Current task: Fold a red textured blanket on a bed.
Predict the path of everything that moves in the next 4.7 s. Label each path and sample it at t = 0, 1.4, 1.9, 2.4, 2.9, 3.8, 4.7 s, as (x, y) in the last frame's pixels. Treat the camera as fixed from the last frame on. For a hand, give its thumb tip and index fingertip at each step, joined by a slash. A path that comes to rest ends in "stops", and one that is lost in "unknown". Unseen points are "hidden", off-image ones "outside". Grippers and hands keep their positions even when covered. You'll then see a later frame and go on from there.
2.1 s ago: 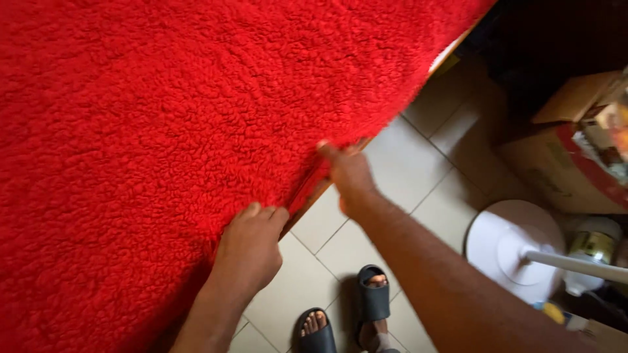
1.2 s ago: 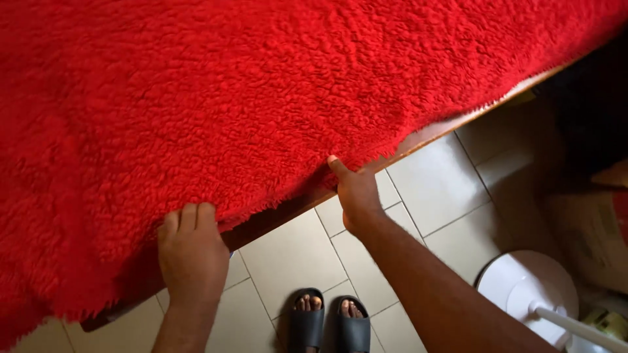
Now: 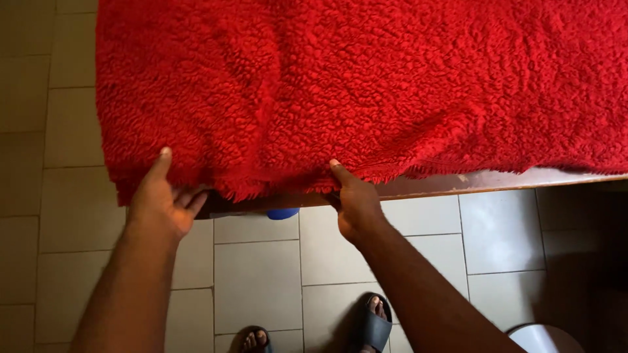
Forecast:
red textured blanket: (363, 78) outside stops
left hand: (164, 151)/(176, 185) outside unknown
right hand: (336, 163)/(330, 163) (150, 204)/(175, 77) unknown

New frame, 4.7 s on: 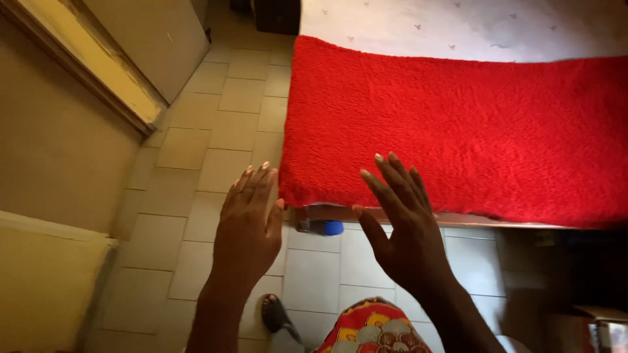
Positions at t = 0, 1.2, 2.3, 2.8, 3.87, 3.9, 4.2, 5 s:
left hand: (278, 202)/(270, 171) (151, 47)/(146, 20) (138, 2)/outside outside outside outside outside outside
right hand: (356, 212)/(362, 173) (216, 62)/(224, 34) (160, 7)/outside outside outside outside outside outside

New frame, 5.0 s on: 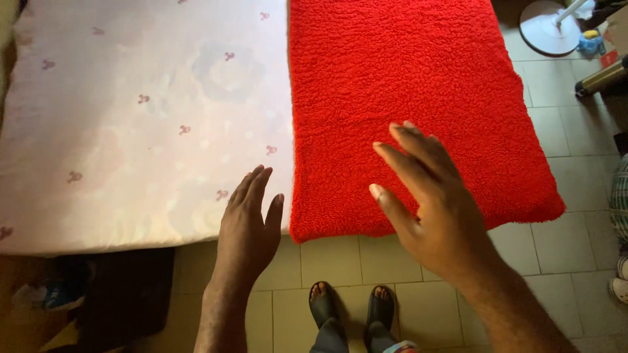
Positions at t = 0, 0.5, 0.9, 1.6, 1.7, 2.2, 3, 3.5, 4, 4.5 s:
red textured blanket: (402, 83) (402, 83) (402, 83) (374, 97) (372, 98) (379, 89) (418, 77) (462, 49) (513, 39) (589, 46)
left hand: (278, 197)/(267, 171) (293, 193)/(282, 172) (300, 187)/(285, 161) (305, 201)/(295, 206) (303, 195)/(300, 203) (310, 158)/(317, 162) (341, 162)/(351, 171) (337, 151)/(345, 145) (358, 168)/(366, 160) (398, 170)/(399, 165)
right hand: (373, 191)/(378, 147) (345, 181)/(347, 154) (336, 189)/(337, 169) (336, 204)/(338, 187) (333, 206)/(336, 188) (337, 197)/(339, 174) (350, 178)/(352, 154) (384, 189)/(394, 163) (399, 204)/(417, 181) (430, 194)/(440, 176)

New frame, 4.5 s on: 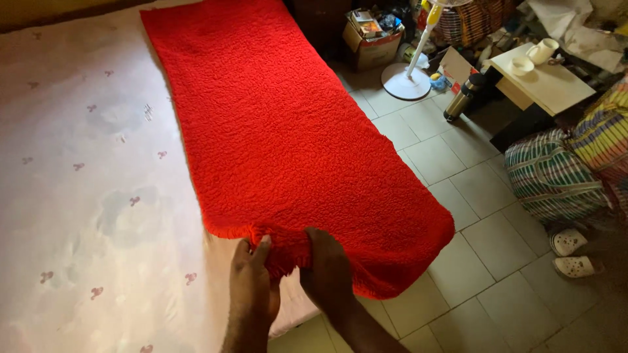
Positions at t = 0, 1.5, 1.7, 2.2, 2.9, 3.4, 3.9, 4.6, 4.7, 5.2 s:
red textured blanket: (285, 137) (306, 85) (305, 91) (306, 81) (299, 76) (307, 75) (312, 72) (302, 80) (303, 80) (309, 80)
left hand: (264, 239)/(268, 234) (323, 211)/(324, 178) (344, 207)/(331, 179) (330, 196)/(325, 184) (302, 162)/(297, 160) (368, 185)/(357, 149) (364, 180)/(351, 162) (331, 132)/(336, 140) (322, 137)/(331, 135) (313, 176)/(319, 179)
right hand: (303, 249)/(306, 230) (338, 198)/(341, 191) (341, 201)/(341, 191) (356, 188)/(361, 176) (419, 183)/(417, 168) (394, 174)/(386, 157) (381, 172)/(382, 143) (389, 199)/(386, 196) (403, 187)/(397, 183) (425, 154)/(414, 148)

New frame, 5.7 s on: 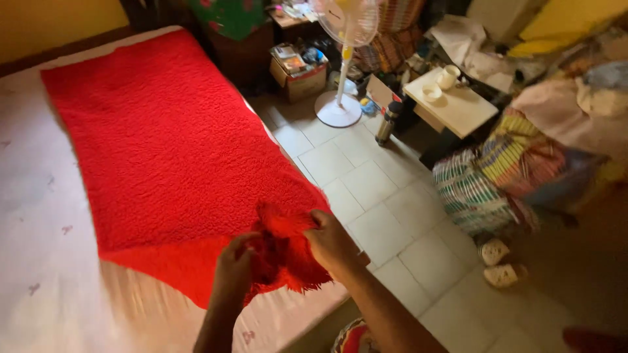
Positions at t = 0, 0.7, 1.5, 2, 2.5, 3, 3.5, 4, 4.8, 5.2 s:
red textured blanket: (182, 167) (185, 163) (188, 138) (202, 108) (206, 92) (193, 81) (180, 79) (156, 64) (148, 59) (141, 65)
left hand: (253, 250)/(260, 238) (250, 212)/(263, 222) (233, 153)/(235, 146) (215, 93)/(213, 85) (209, 69)/(204, 62) (180, 43)/(172, 36) (135, 16)/(127, 10) outside outside outside
right hand: (306, 229)/(300, 220) (287, 220)/(288, 213) (289, 120)/(291, 123) (289, 58)/(289, 64) (285, 39)/(285, 44) (256, 8)/(261, 16) outside/(225, 5) outside outside outside

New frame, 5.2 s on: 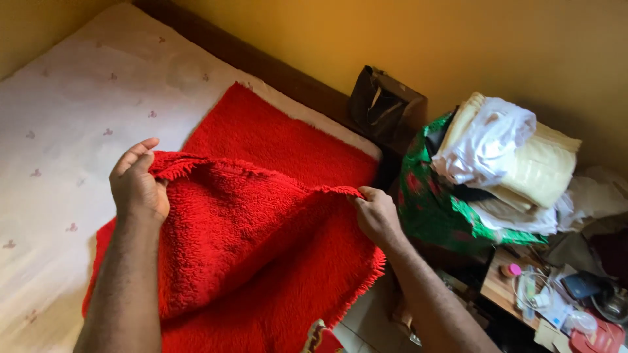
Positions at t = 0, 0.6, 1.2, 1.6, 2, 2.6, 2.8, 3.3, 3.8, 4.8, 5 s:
red textured blanket: (255, 230) (275, 178) (289, 156) (292, 151) (291, 148) (287, 143) (281, 145) (267, 222) stops
left hand: (151, 153)/(156, 139) (185, 91)/(188, 80) (211, 81)/(214, 73) (226, 74)/(228, 66) (233, 74)/(234, 69) (241, 70)/(238, 62) (251, 80)/(244, 73) (259, 112)/(254, 104) (247, 116)/(240, 104) (135, 159)/(124, 127) (135, 161)/(126, 124)
right hand: (352, 194)/(356, 195) (368, 144)/(370, 148) (368, 136)/(370, 139) (373, 131)/(376, 134) (377, 130)/(379, 134) (383, 140)/(387, 145) (380, 143)/(382, 144) (354, 151)/(358, 145) (327, 135)/(333, 113) (249, 154)/(251, 103) (249, 160)/(251, 105)

